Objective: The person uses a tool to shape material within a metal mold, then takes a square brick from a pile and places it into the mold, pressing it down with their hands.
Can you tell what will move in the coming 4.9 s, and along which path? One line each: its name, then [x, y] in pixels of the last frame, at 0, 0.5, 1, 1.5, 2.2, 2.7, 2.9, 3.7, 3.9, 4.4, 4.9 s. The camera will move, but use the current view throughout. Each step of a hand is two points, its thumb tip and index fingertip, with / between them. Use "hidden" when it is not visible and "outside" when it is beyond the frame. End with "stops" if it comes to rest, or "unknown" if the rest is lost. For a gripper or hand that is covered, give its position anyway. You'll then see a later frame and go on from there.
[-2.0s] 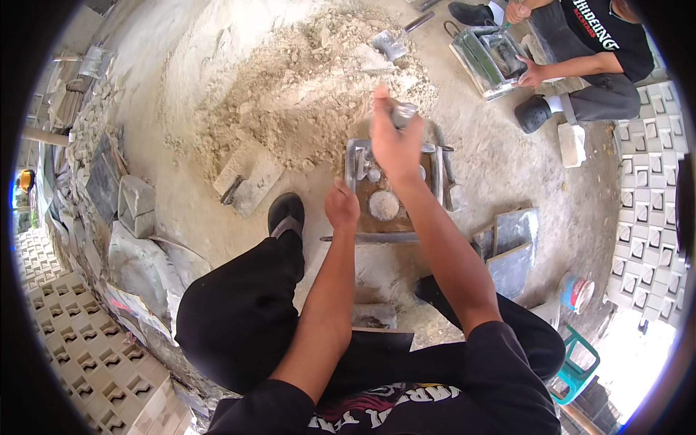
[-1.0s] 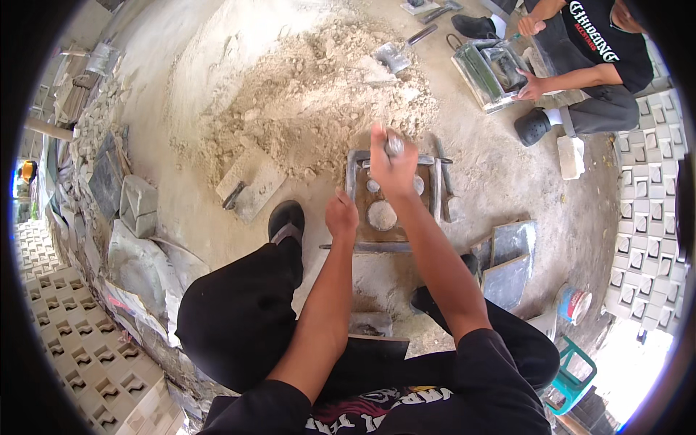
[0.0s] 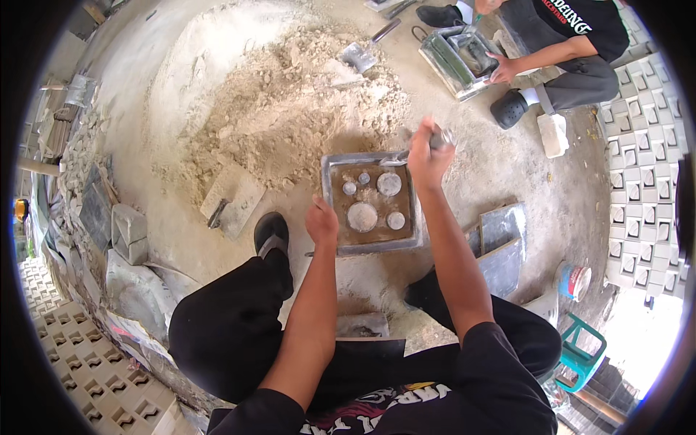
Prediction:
metal tamping tool: [427, 147] [438, 152] [424, 155] [408, 159] [391, 155] [388, 157] [383, 159] [371, 153] [362, 166] [362, 205] [396, 192]
right hand: [433, 115]/[421, 140] [442, 120]/[429, 145] [421, 123]/[415, 151] [403, 127]/[400, 155] [376, 125]/[378, 154] [365, 126]/[369, 156] [360, 130]/[363, 160] [343, 130]/[356, 154] [329, 150]/[339, 158] [334, 170]/[347, 199] [379, 158]/[377, 186]

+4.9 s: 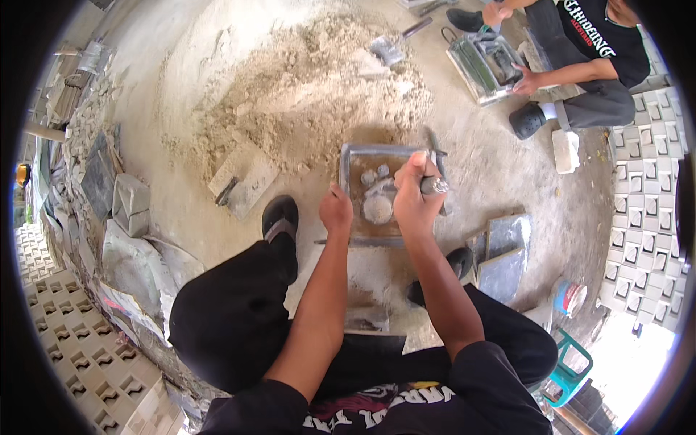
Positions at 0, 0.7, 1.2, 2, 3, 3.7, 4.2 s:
metal tamping tool: [421, 187] [425, 182] [435, 191] [439, 154] [443, 207] [452, 204] [445, 211]
right hand: [408, 151]/[402, 179] [421, 166]/[416, 177] [429, 169]/[421, 181] [426, 127]/[421, 143] [429, 184]/[434, 206] [432, 198]/[438, 198] [421, 199]/[428, 208]

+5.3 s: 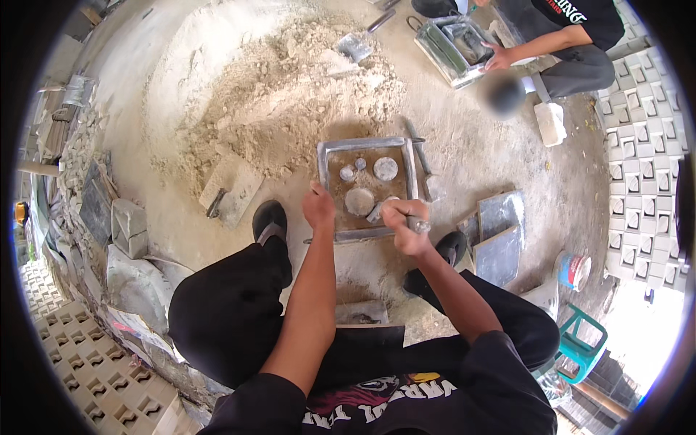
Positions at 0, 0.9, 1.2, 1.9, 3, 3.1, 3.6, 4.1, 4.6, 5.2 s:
metal tamping tool: [405, 220] [404, 236] [404, 216] [425, 184] [434, 183] [440, 186] [414, 184] [386, 147] [367, 125] [381, 181]
right hand: [388, 210]/[401, 226] [396, 219]/[397, 233] [404, 192]/[401, 208] [417, 150]/[420, 179] [425, 176]/[428, 189] [428, 169]/[429, 189] [399, 160]/[402, 178] [368, 124]/[370, 152] [342, 102]/[355, 137] [369, 163]/[379, 184]

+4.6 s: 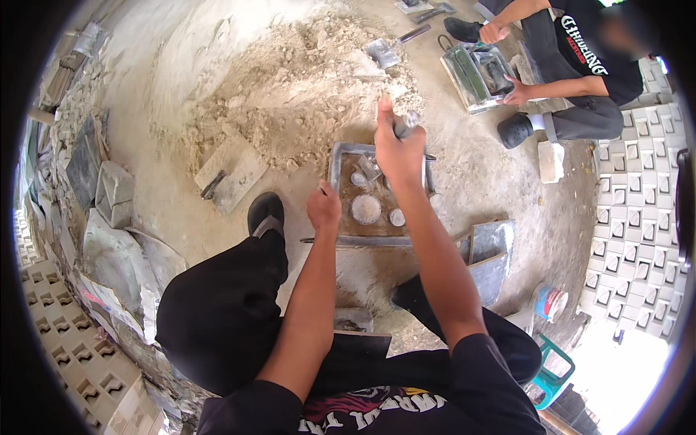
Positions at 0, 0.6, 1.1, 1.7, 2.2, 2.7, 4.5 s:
metal tamping tool: [399, 135] [403, 192] [395, 202] [393, 192] [419, 201] [405, 163] [426, 136]
right hand: [380, 106]/[384, 144] [396, 173]/[399, 195] [385, 182]/[386, 204] [372, 180]/[380, 197] [416, 181]/[414, 202] [401, 137]/[394, 161] [400, 113]/[401, 134]

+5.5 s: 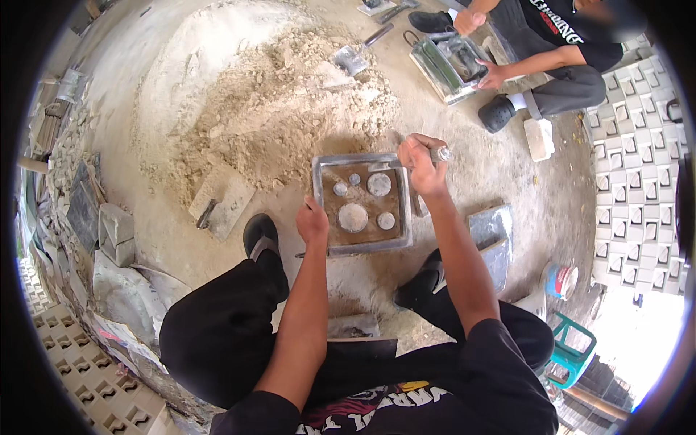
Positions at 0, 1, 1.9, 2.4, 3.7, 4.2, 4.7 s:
metal tamping tool: [424, 158] [397, 145] [346, 152] [351, 149] [347, 150] [355, 162] [360, 155]
right hand: [405, 142]/[407, 160] [376, 123]/[381, 146] [323, 152]/[330, 153] [331, 135]/[337, 152] [321, 138]/[329, 157] [326, 157]/[331, 162] [336, 147]/[339, 161]

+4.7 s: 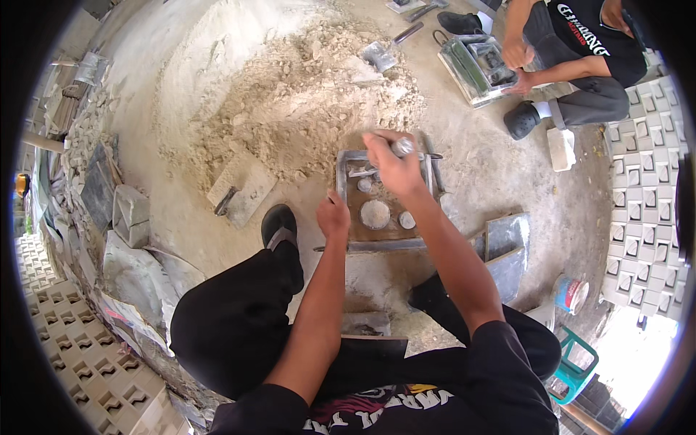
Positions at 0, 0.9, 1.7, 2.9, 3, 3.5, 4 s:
metal tamping tool: [391, 153] [374, 156] [406, 149] [429, 156] [447, 153] [454, 147] [464, 142]
right hand: [368, 143]/[370, 158] [356, 133]/[360, 152] [383, 132]/[393, 152] [413, 138]/[417, 158] [430, 129]/[432, 153] [435, 126]/[441, 148] [442, 125]/[446, 148]

